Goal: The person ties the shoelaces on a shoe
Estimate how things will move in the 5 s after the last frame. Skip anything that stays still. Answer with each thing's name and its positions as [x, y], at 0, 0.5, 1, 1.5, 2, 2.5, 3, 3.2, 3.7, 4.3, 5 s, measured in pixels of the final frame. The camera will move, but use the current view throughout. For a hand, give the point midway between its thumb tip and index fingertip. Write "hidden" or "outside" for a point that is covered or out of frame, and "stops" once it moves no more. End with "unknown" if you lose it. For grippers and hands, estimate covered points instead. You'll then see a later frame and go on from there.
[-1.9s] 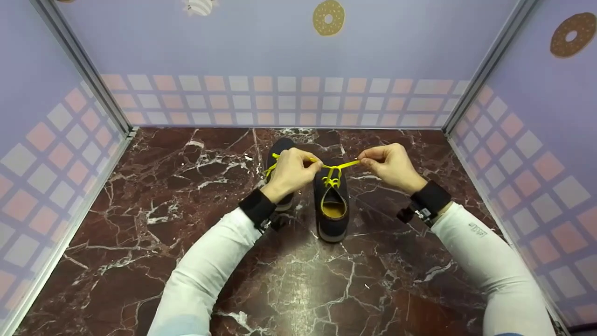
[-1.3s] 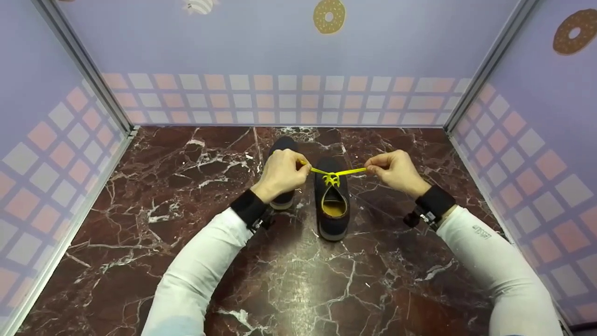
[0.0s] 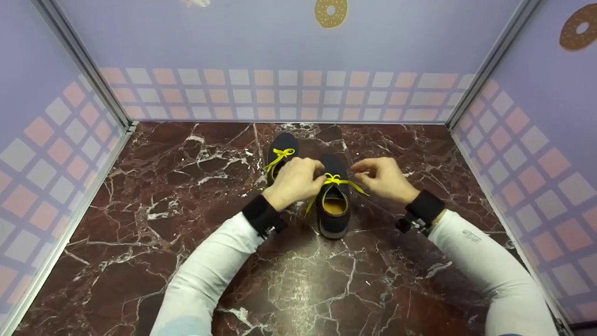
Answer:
left hand: [321, 171] [321, 181] [318, 186] [326, 182] [331, 172] [333, 172] [333, 176] stops
right hand: [351, 170] [341, 182] [345, 187] [345, 189] [346, 190] [347, 191] [347, 195] [347, 190] [349, 174] [341, 159] [322, 158]

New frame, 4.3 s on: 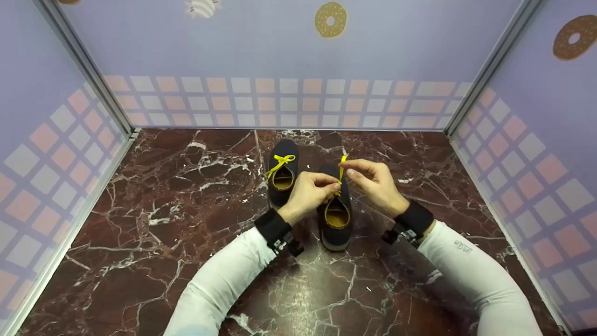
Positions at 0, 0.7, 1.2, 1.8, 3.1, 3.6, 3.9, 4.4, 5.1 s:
yellow shoelace: [340, 184] [333, 196] [335, 192] [333, 191] [332, 191] [333, 191] [334, 198] [353, 204] [338, 195]
left hand: [337, 182] [335, 183] [334, 182] [325, 179] [320, 189] [323, 194] [336, 192] [348, 198] [333, 181]
right hand: [341, 165] [322, 164] [334, 178] stops

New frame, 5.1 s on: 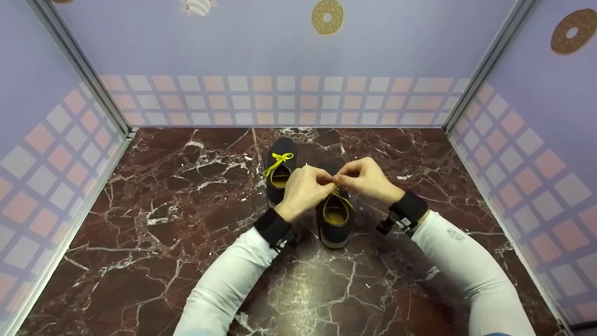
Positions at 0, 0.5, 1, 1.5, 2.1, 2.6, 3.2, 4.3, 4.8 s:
right hand: [333, 177] [335, 179] [331, 192] [337, 189] [329, 178] [329, 181] [334, 184] stops

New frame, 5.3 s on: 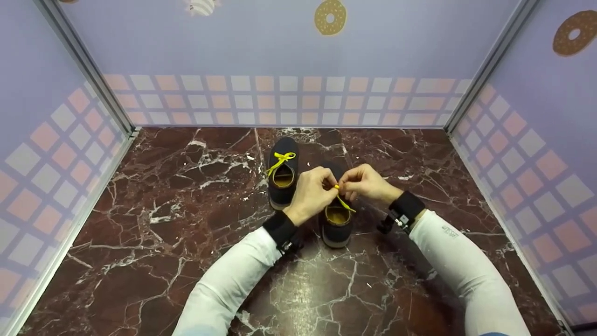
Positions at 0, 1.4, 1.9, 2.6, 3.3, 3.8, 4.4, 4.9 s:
dark sneaker with yellow insole: [336, 205] [336, 205] [336, 205] [336, 205] [335, 204] [333, 196] [330, 177] [327, 170]
yellow shoelace: [338, 189] [336, 186] [335, 188] [334, 191] [333, 186] [332, 179] [329, 162] [327, 155]
left hand: [332, 183] [326, 181] [320, 185] [315, 189] [323, 190] [325, 184] [324, 168] [323, 162]
right hand: [338, 184] [341, 180] [346, 187] [348, 194] [342, 187] [337, 180] [332, 163] [328, 158]

